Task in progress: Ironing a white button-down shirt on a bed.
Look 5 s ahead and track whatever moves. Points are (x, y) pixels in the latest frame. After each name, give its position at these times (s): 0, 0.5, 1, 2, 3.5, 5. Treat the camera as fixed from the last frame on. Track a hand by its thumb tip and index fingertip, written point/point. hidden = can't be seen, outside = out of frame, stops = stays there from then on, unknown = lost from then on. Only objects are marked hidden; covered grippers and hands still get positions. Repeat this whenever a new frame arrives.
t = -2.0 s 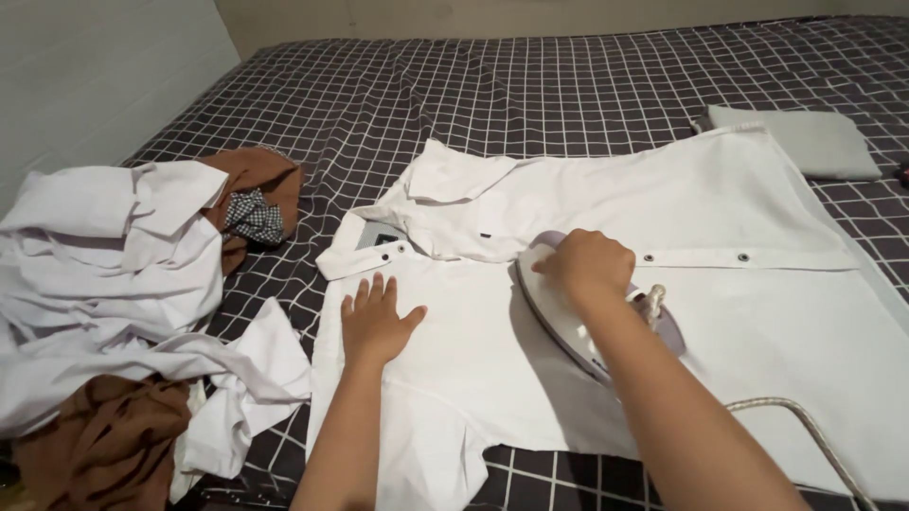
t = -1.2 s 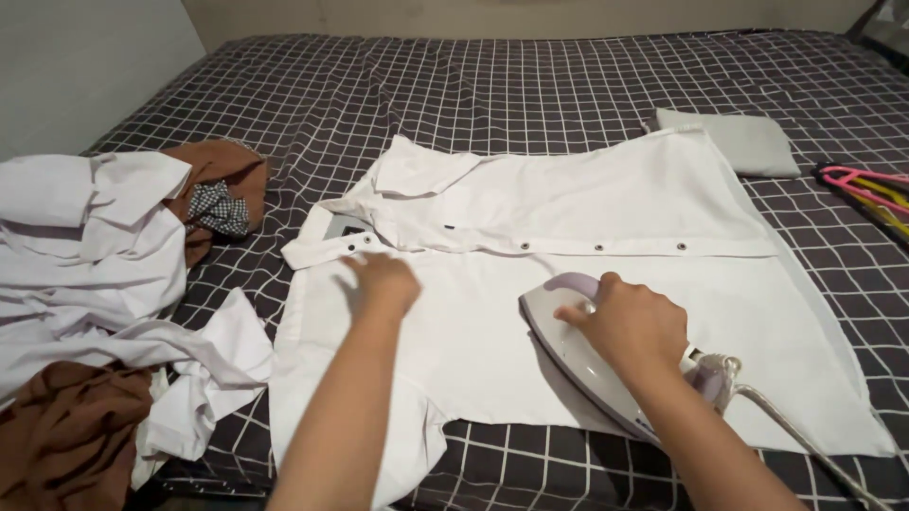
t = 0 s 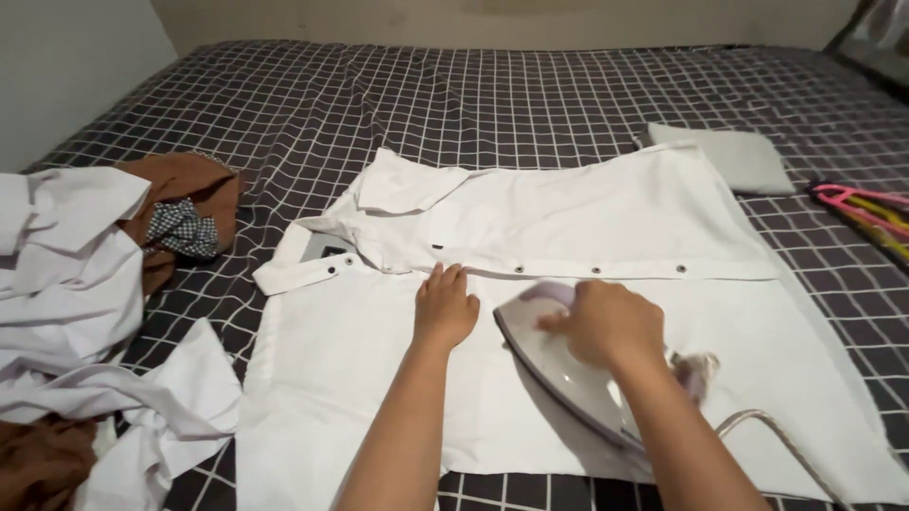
white and purple iron: (594, 361) (567, 335) (547, 320) (619, 315) (641, 347) (646, 358)
left hand: (471, 297)/(461, 269) (471, 293)/(460, 268) (463, 290)/(459, 275) (516, 319)/(513, 296) stops
right hand: (536, 325)/(579, 322) (516, 302)/(560, 297) (499, 296)/(536, 287) (570, 274)/(612, 271) (583, 312)/(630, 314) (589, 320)/(637, 314)

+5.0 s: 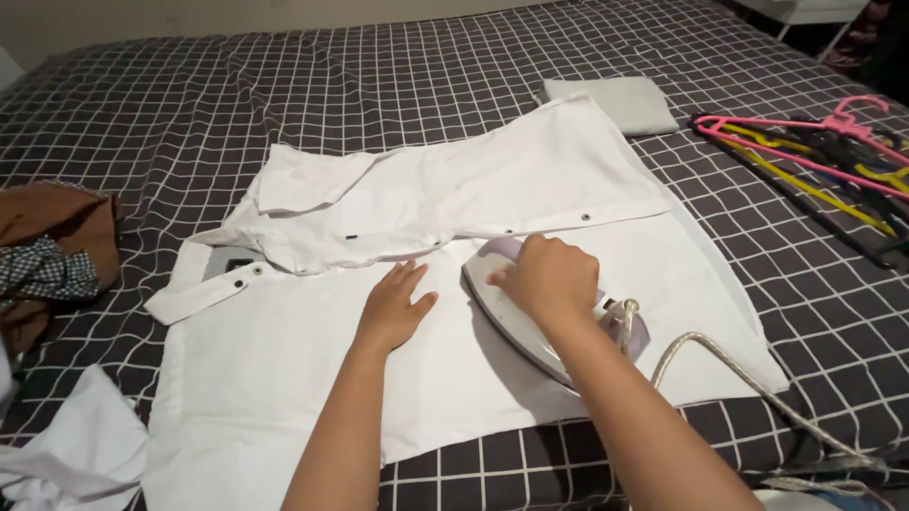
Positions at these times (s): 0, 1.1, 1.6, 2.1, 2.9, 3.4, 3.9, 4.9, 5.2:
white and purple iron: (547, 309) (570, 332) (548, 292) (543, 290) (536, 285) (530, 290) (555, 325) (548, 320) (542, 311)
right hand: (489, 283)/(534, 268) (509, 306)/(553, 297) (492, 259)/(539, 244) (484, 263)/(528, 251) (480, 254)/(527, 242) (478, 265)/(516, 256) (491, 298)/(541, 285) (486, 298)/(532, 295) (483, 281)/(538, 268)

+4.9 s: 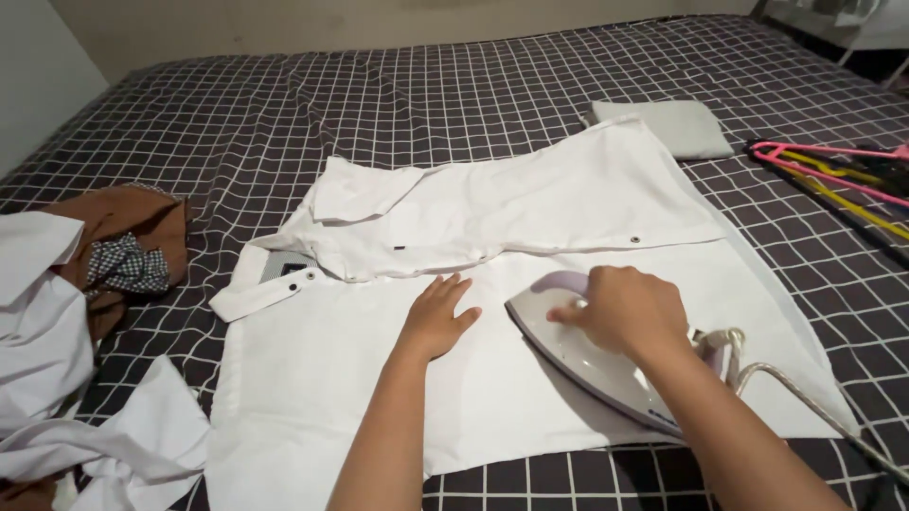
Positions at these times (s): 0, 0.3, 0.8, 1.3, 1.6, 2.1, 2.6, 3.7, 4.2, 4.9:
white and purple iron: (611, 345) (602, 335) (578, 296) (658, 378) (671, 339) (657, 293) (712, 372) (689, 327) (691, 330) (681, 303)
right hand: (548, 318)/(593, 318) (542, 301)/(599, 292) (525, 264)/(570, 261) (591, 354)/(644, 336) (603, 301)/(666, 297) (599, 257)/(644, 255) (636, 339)/(694, 327) (622, 293)/(635, 273) (633, 290)/(693, 280) (623, 269)/(672, 263)

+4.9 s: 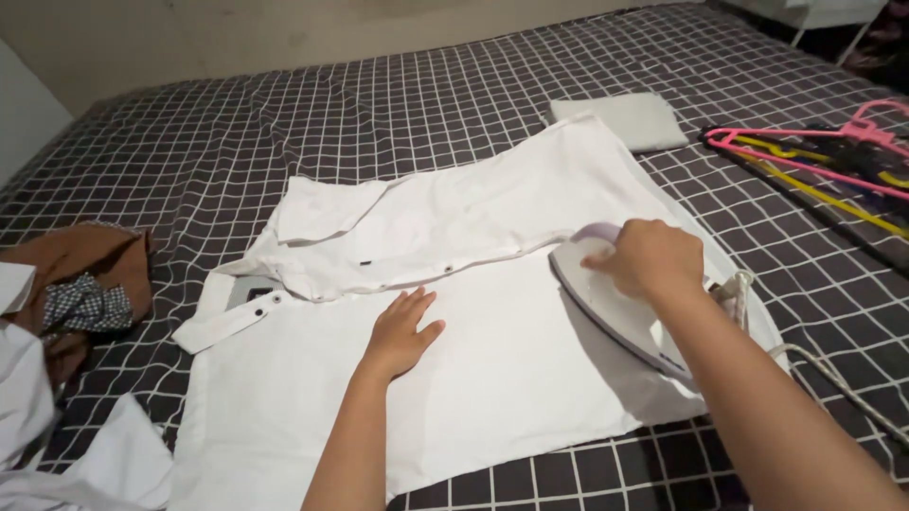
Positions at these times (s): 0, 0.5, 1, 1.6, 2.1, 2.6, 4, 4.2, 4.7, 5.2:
white and purple iron: (639, 298) (671, 349) (638, 294) (659, 329) (652, 323) (613, 279) (624, 291) (648, 327) (723, 337) (713, 274)
right hand: (581, 268)/(629, 259) (604, 321)/(659, 305) (581, 255)/(636, 245) (592, 299)/(596, 275) (586, 290)/(639, 281) (559, 247)/(604, 237) (566, 259)/(593, 246) (586, 297)/(627, 283) (650, 298)/(713, 283) (657, 231)/(715, 221)

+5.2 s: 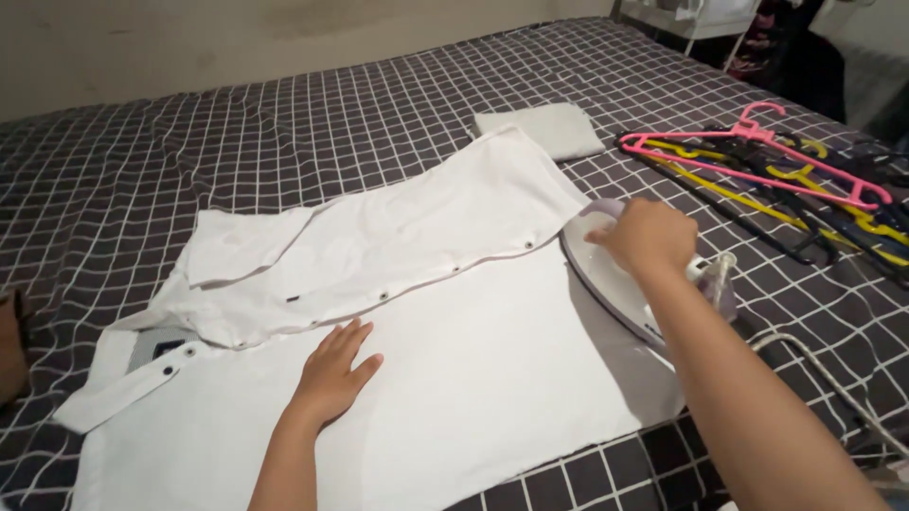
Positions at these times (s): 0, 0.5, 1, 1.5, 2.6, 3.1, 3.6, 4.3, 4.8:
white and purple iron: (642, 277) (654, 301) (648, 290) (636, 274) (635, 274) (642, 310) (635, 298) (631, 282) (649, 318)
right hand: (585, 240)/(637, 224) (594, 269)/(639, 259) (587, 251)/(640, 242) (579, 241)/(635, 238) (577, 236)/(623, 234) (582, 273)/(635, 265) (574, 258)/(631, 250) (574, 251)/(629, 239) (585, 282)/(641, 280)

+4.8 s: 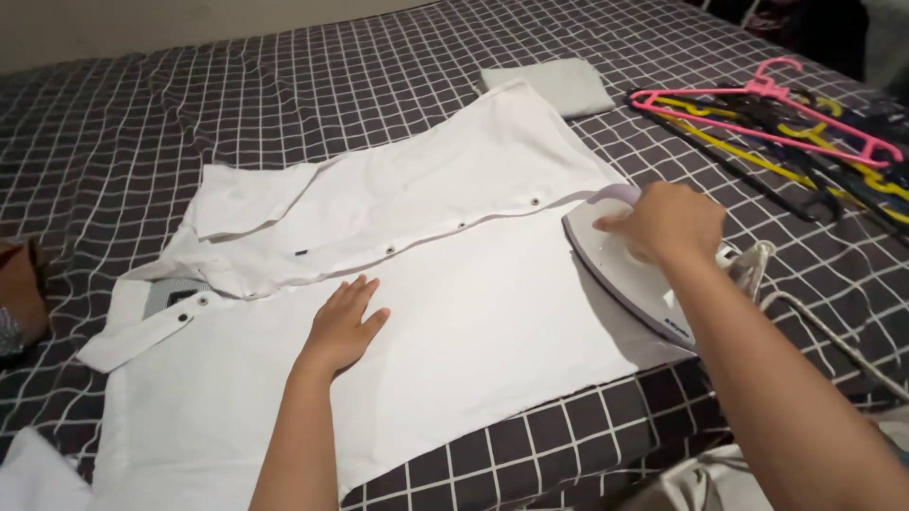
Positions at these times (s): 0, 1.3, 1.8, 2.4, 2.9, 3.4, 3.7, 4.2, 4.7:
white and purple iron: (656, 264) (646, 288) (526, 282) (519, 276) (568, 256) (520, 285) (595, 244) (521, 286) (598, 236)
left hand: (386, 311)/(375, 281) (384, 313)/(372, 282) (372, 316)/(363, 287) (347, 312)/(335, 297) (332, 311)/(330, 289) stops
right hand: (593, 229)/(649, 227) (595, 288)/(619, 243) (500, 268)/(491, 240) (495, 236)/(473, 231) (533, 257)/(528, 229) (498, 263)/(481, 255) (571, 225)/(566, 205) (507, 260)/(489, 255) (582, 207)/(567, 202)

